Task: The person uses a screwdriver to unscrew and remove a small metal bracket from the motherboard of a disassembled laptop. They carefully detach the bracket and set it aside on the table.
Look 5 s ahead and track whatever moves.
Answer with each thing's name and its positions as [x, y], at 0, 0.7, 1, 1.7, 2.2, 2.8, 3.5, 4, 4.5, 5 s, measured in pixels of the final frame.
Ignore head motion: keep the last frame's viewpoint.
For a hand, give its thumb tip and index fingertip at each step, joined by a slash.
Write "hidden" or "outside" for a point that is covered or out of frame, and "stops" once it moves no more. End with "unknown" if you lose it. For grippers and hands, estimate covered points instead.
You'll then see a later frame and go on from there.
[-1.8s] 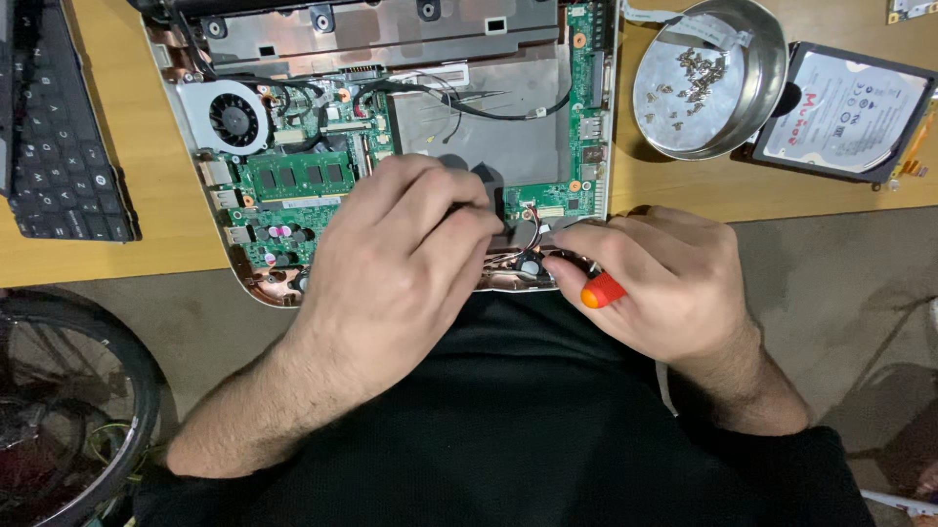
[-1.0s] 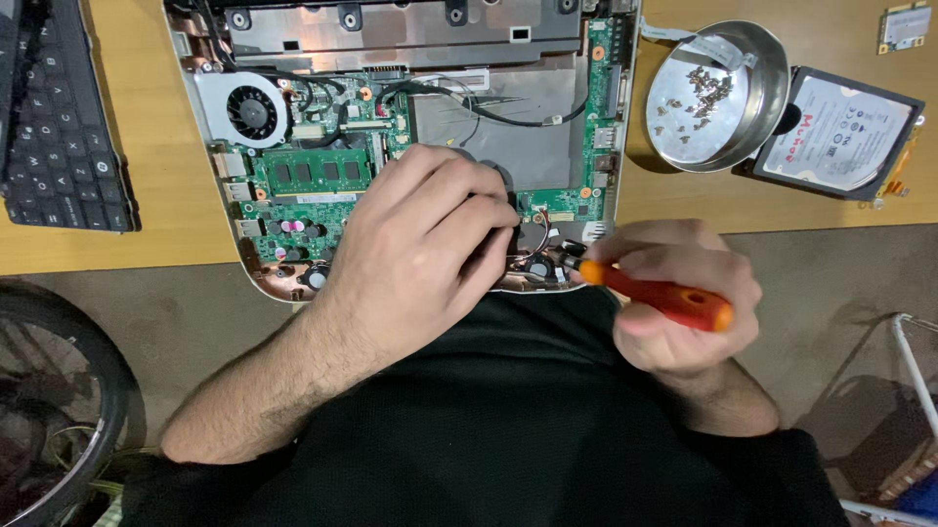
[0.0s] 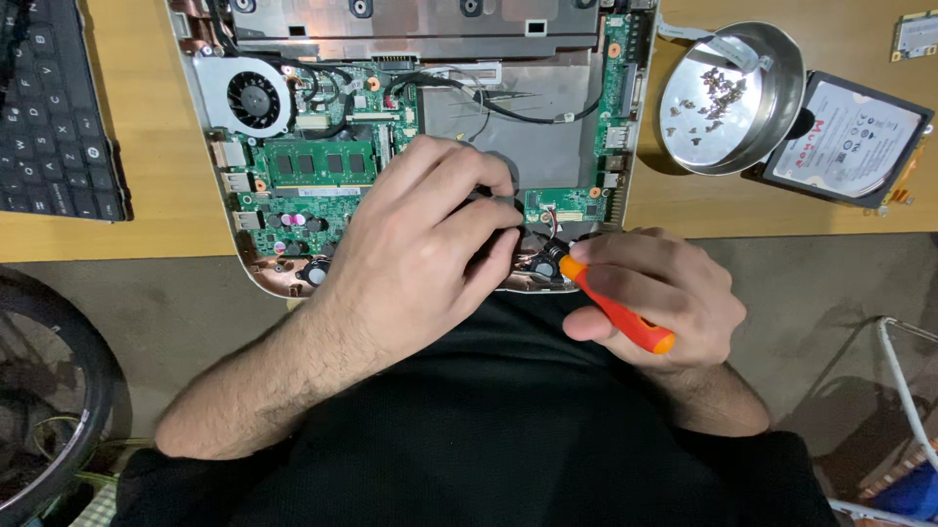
orange-handled screwdriver: [601, 294] [595, 312] [588, 306] [602, 303] [636, 311] [630, 292] [661, 219] [650, 222] stops
left hand: [518, 225]/[508, 222] [512, 218]/[506, 204] [511, 222]/[503, 208] [503, 222]/[490, 225] [541, 207]/[527, 214] [537, 223]/[526, 210] [543, 262]/[527, 218] [548, 263]/[529, 219] [550, 261]/[532, 222] [546, 255]/[532, 221]
right hand: [574, 327]/[595, 277] [564, 343]/[593, 303] [554, 329]/[580, 291] [575, 337]/[603, 284] [641, 359]/[645, 298] [626, 332]/[640, 283] [621, 204]/[714, 207] [612, 212]/[696, 213] [603, 211]/[687, 215] [604, 209]/[687, 218]

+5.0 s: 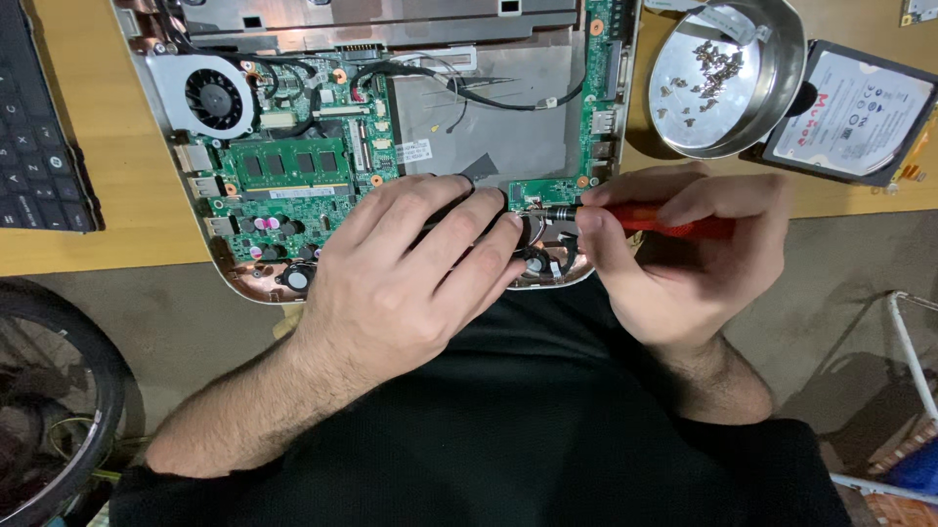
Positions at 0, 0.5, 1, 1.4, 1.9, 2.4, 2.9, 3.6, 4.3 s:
orange-handled screwdriver: [630, 217] [631, 219] [644, 222] [718, 227] [633, 275] [605, 253] [584, 243] [591, 234] [611, 220]
left hand: [527, 253]/[511, 218] [526, 249]/[511, 220] [532, 257]/[504, 223] [535, 257]/[517, 212] [532, 264]/[514, 212] [509, 267]/[483, 254] [497, 243]/[481, 245] [507, 242]/[527, 215] [506, 239]/[527, 210]
right hand: [586, 203]/[674, 211] [584, 206]/[672, 214] [597, 209]/[696, 211] [690, 220]/[801, 212] [585, 266]/[590, 231] [559, 231]/[573, 212] [552, 243]/[563, 206] [580, 227]/[561, 209] [583, 211]/[578, 202]

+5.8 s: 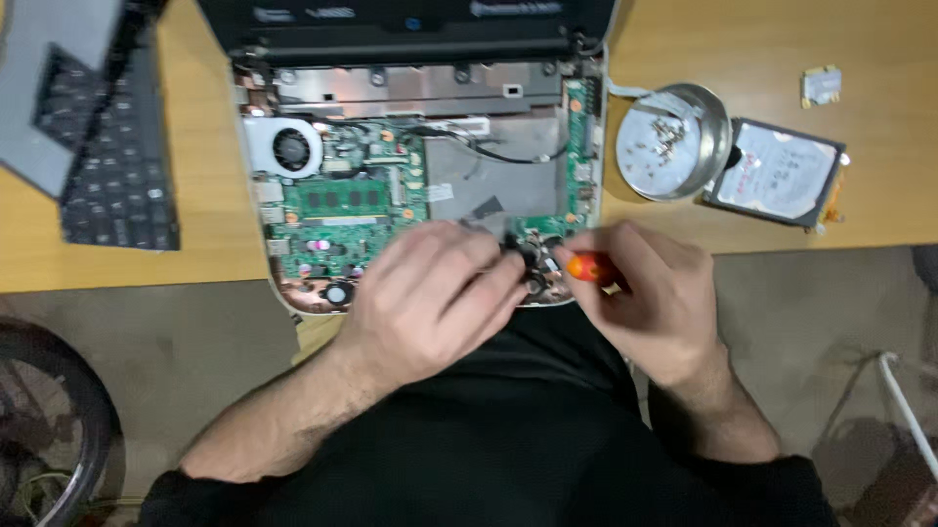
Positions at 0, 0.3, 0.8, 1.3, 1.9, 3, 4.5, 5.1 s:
orange-handled screwdriver: [594, 268] [583, 276] [598, 296] [649, 281] [605, 303] [703, 131] [568, 259] [848, 140]
white flat ribbon cable: [654, 97] [654, 97] [654, 97] [654, 97] [654, 97] [652, 105] [470, 220] [463, 221]
left hand: [529, 283]/[514, 261] [433, 324]/[423, 320] [268, 257]/[256, 253] [238, 308]/[242, 249] [256, 284]/[254, 255] [350, 217]/[300, 147] [439, 240]/[452, 223] [463, 229]/[448, 214]
right hand: [579, 250]/[572, 256] [553, 274]/[573, 255] [567, 262]/[593, 267] [617, 266]/[628, 245] [582, 288]/[597, 279] [644, 128]/[690, 108] [555, 255]/[563, 228] [833, 159]/[854, 124]

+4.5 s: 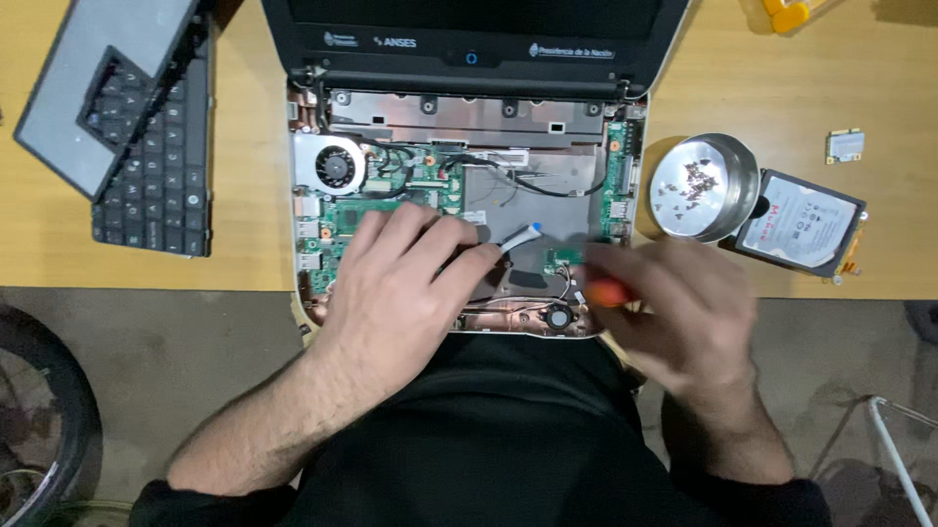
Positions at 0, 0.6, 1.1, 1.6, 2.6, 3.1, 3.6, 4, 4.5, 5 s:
orange-handled screwdriver: [610, 293] [875, 195] [876, 186] [878, 174] hidden hidden hidden hidden hidden hidden
white flat ribbon cable: [506, 244] [504, 246] [506, 252] [508, 247] [496, 262] [518, 252] [534, 253] [544, 252] [548, 250] [552, 250]
left hand: [472, 261]/[488, 246] [495, 252]/[484, 237] [491, 247]/[481, 242] [479, 251]/[478, 231] [489, 270]/[486, 242] [483, 250]/[498, 238] [524, 257]/[525, 241] [537, 251]/[534, 244] stops
right hand: [586, 284]/[596, 259] [855, 210]/[877, 178] unknown

